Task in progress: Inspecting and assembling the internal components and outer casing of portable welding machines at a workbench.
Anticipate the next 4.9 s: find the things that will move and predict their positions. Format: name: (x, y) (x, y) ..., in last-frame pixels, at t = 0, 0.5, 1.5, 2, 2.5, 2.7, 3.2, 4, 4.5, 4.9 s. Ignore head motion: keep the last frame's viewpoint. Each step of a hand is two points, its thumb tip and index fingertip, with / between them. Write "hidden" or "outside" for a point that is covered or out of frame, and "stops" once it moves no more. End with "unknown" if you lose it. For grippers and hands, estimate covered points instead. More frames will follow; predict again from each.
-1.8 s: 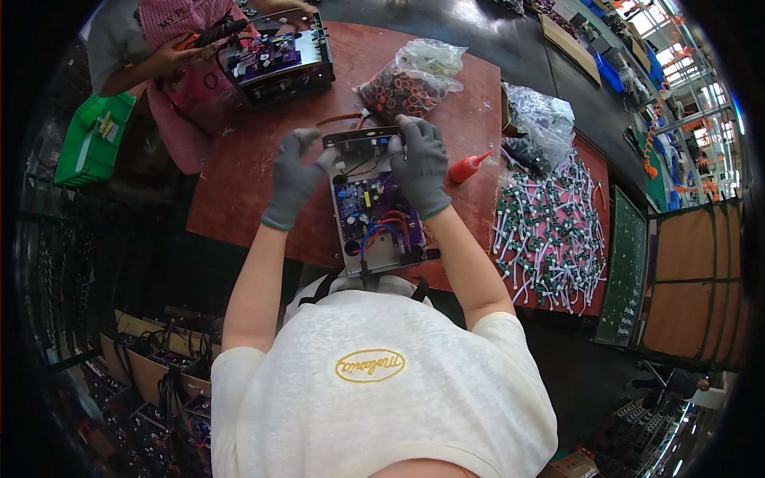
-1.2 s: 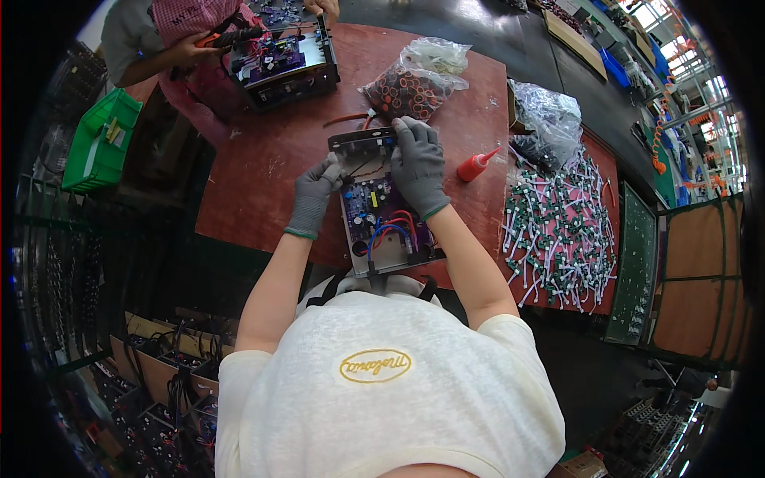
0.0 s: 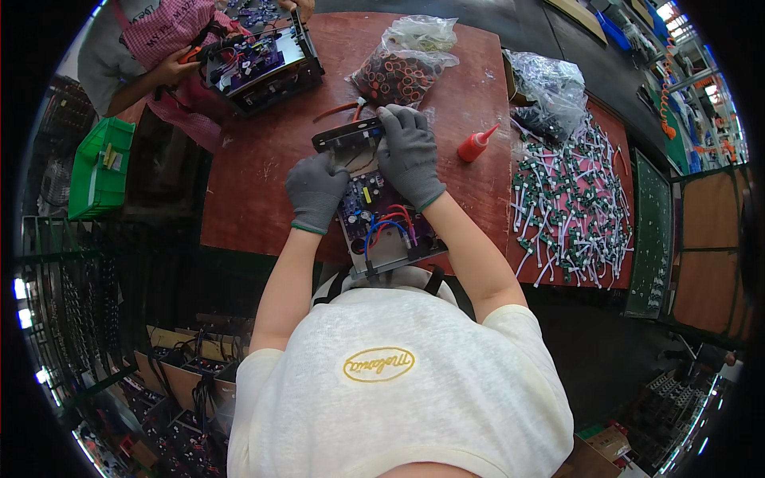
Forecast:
left hand: (337, 169)/(328, 170) (339, 163)/(328, 165) (344, 157)/(332, 163) (354, 175)/(345, 180) (340, 165)/(329, 172) (340, 164)/(330, 170) stops
right hand: (388, 136)/(384, 107) (388, 136)/(383, 107) (395, 139)/(384, 109) (395, 138)/(384, 107) (392, 140)/(383, 107) (392, 142)/(383, 107) (390, 144)/(383, 108) (385, 141)/(381, 111) (368, 129)/(358, 112) (362, 135)/(350, 123)

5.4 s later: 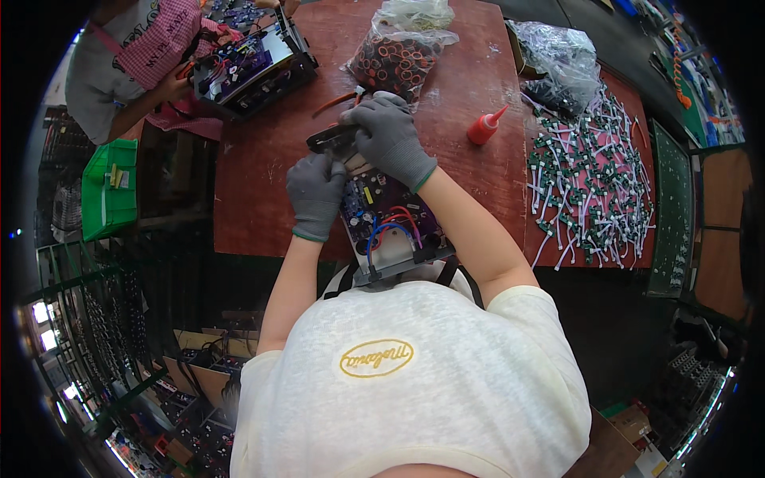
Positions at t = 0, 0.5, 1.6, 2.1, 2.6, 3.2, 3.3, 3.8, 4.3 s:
open welding machine with purple circuit board: (378, 202) (378, 199) (381, 198) (380, 194) (384, 192) (381, 192) (386, 192) stops
red squeeze bottle of glue: (483, 128) (483, 128) (483, 128) (483, 128) (483, 128) (483, 128) (483, 128) (483, 129) (481, 77)
left hand: (338, 164)/(329, 169) (339, 164)/(329, 169) (340, 163)/(331, 169) (343, 156)/(331, 158) (365, 155)/(358, 152) (369, 168)/(362, 159) (368, 166)/(362, 159) (369, 165)/(369, 162) (373, 162)/(362, 146)
right hand: (362, 127)/(346, 119) (377, 125)/(357, 110) (383, 125)/(365, 114) (388, 115)/(374, 107) (422, 147)/(422, 139) (411, 142)/(413, 138) (433, 142)/(431, 128) (484, 131)/(482, 122) (505, 62)/(475, 56)

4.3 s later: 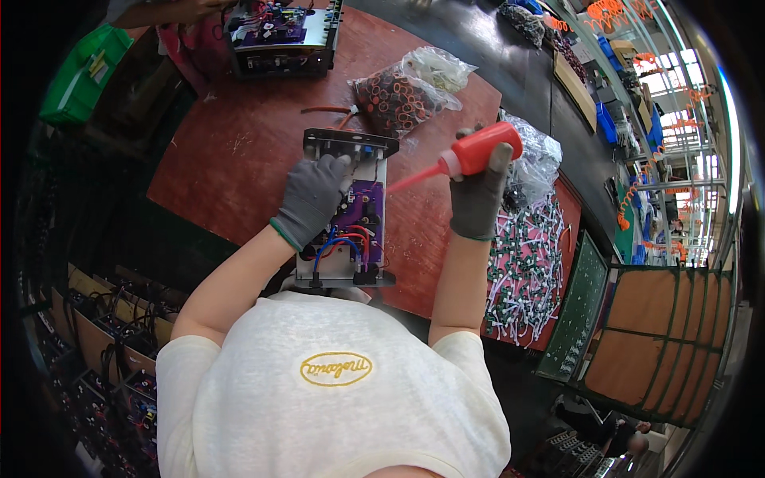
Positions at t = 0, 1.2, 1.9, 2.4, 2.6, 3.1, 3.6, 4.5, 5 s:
red squeeze bottle of glue: (478, 151) (416, 113) (412, 111) (412, 110) (414, 111) (418, 116) (412, 152) (398, 165) (406, 166)
right hand: (508, 149)/(482, 133) (398, 102)/(435, 92) (394, 99)/(428, 89) (392, 100)/(429, 89) (394, 101)/(428, 89) (402, 106)/(435, 97) (385, 146)/(429, 134) (367, 159)/(412, 147) (375, 158)/(420, 149)

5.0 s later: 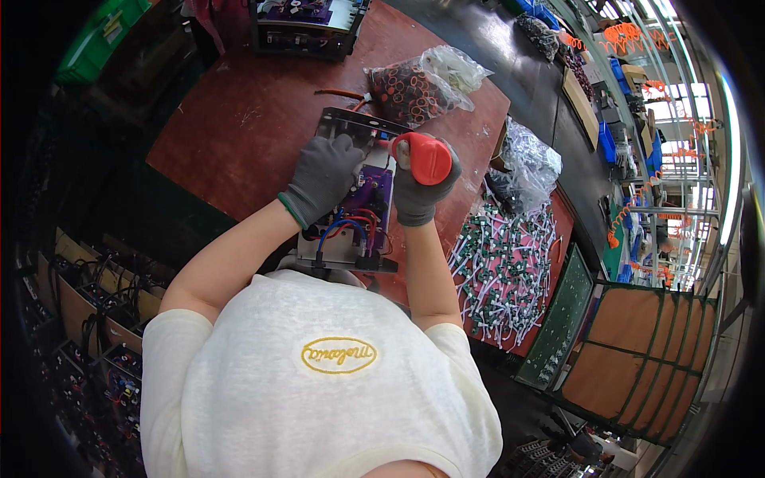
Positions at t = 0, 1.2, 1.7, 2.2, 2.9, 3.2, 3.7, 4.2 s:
open welding machine with purple circuit board: (354, 192) (353, 192) (353, 192) (344, 191) (292, 197) (285, 200) stops
red squeeze bottle of glue: (421, 157) (416, 155) (460, 177) (427, 190) (389, 124) (383, 120) (369, 109) (369, 111)
left hand: (356, 164)/(354, 157) (355, 164)/(355, 155) (346, 105)/(342, 97) (325, 103)/(334, 106) (247, 120)/(259, 121) (236, 123)/(250, 124) stops
right hand: (389, 145)/(435, 142) (386, 145)/(429, 141) (480, 173)/(462, 177) (451, 183)/(427, 189) (404, 103)/(393, 116) (393, 97)/(388, 108) (375, 86)/(374, 94) (370, 89)/(375, 95)

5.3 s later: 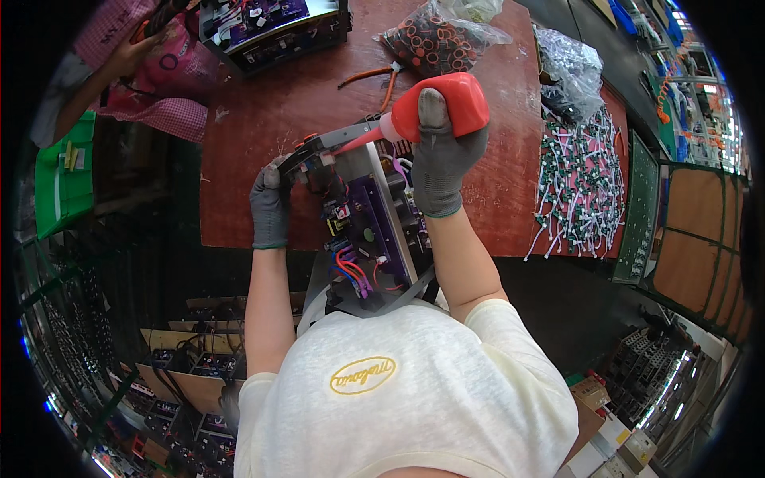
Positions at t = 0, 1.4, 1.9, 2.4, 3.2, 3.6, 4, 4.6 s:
open welding machine with purple circuit board: (365, 217) (426, 186) (427, 187) (427, 187) (437, 187) (446, 209) (418, 221) (417, 218)
red squeeze bottle of glue: (433, 110) (513, 125) (507, 103) stops
left hand: (270, 169)/(285, 158) (336, 110)/(338, 103) (317, 211)/(315, 200) (386, 256)/(385, 247) (387, 277)/(392, 250) (395, 279)/(382, 246) (391, 266)/(375, 245) (365, 285)/(362, 283)
right hand: (417, 96)/(446, 82) (507, 134)/(509, 130) (474, 104)/(472, 101) (484, 104)/(480, 97) (453, 276)/(461, 261) (436, 255)/(433, 248) (405, 298)/(404, 289) (475, 123)/(459, 110)

